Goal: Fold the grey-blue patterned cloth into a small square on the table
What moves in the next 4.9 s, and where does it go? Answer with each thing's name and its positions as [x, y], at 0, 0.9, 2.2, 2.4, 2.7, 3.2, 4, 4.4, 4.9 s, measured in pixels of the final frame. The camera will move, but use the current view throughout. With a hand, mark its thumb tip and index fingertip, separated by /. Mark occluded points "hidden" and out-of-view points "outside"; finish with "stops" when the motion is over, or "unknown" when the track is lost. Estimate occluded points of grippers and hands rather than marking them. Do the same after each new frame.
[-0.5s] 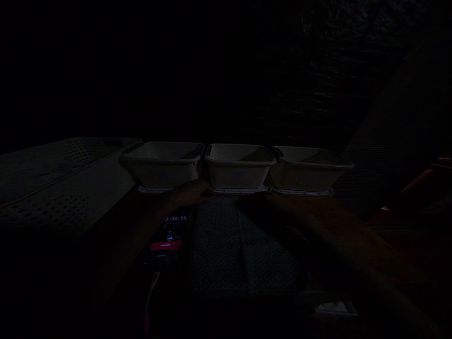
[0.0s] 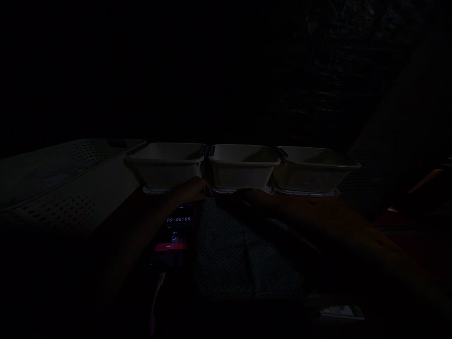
right hand: [240, 207]/[232, 203] [230, 229]/[221, 203] [233, 221]/[220, 204] [232, 217]/[219, 207] [231, 225]/[221, 209] [231, 240]/[220, 210] [229, 254]/[214, 216] [228, 254]/[210, 221] [224, 263]/[206, 229]

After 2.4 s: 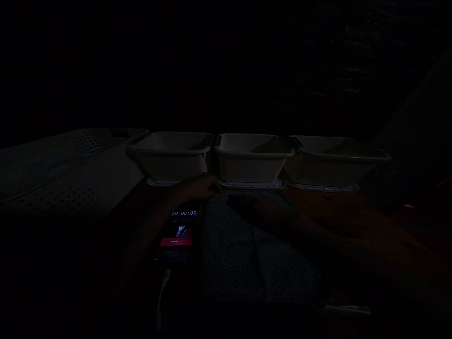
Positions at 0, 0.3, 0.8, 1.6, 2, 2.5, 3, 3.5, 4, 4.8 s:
left hand: [217, 195]/[222, 196] [217, 195]/[222, 194] [216, 195]/[222, 193] [216, 195]/[222, 194] [216, 195]/[222, 194] [216, 195]/[223, 194] [216, 196]/[222, 194] [202, 195]/[212, 200] [202, 196]/[214, 200] [204, 201]/[214, 207]
right hand: [239, 212]/[226, 200] [238, 220]/[227, 203] [238, 235]/[226, 203] [237, 250]/[220, 211] [236, 251]/[216, 215] [231, 260]/[212, 224] [234, 268]/[211, 225] [237, 215]/[227, 195] [228, 220]/[217, 198] [229, 258]/[213, 219]

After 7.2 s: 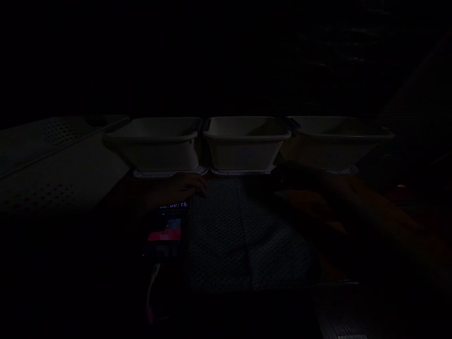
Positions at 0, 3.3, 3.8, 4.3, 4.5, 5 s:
left hand: [198, 188]/[205, 196] [196, 180]/[199, 181] [197, 179]/[198, 179] [197, 169]/[201, 168] [196, 166]/[201, 165] [196, 170]/[203, 168]

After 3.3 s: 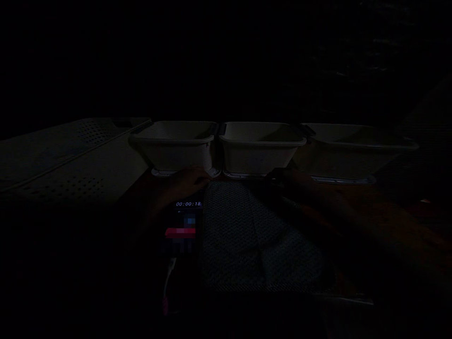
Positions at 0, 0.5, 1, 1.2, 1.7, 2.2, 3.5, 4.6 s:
left hand: [209, 181]/[211, 182] [210, 180]/[210, 180] [212, 170]/[215, 170] [211, 167]/[215, 167] [210, 172]/[217, 170] [213, 169]/[218, 165] [207, 163]/[207, 161] [215, 177]/[216, 176]
right hand: [273, 186]/[267, 183] [275, 186]/[268, 184] [271, 188]/[262, 184] [263, 190]/[253, 183] [259, 195]/[247, 172] [256, 196]/[244, 174] unknown

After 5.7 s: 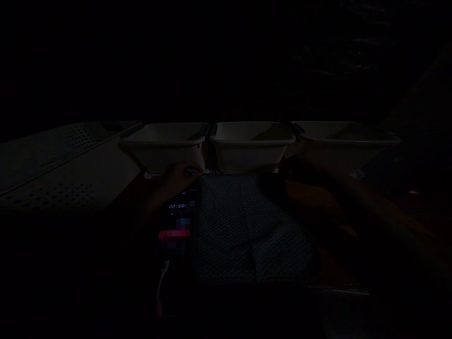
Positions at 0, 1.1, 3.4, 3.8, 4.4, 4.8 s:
left hand: [202, 173]/[202, 171] [200, 176]/[206, 173] [209, 189]/[210, 190] [209, 189]/[211, 190] [217, 206]/[220, 189] [216, 209]/[219, 189]

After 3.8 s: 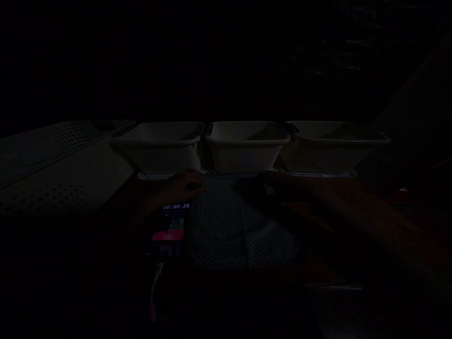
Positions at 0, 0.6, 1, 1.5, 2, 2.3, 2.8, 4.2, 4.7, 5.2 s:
left hand: [204, 189]/[206, 190] [213, 206]/[216, 189] stops

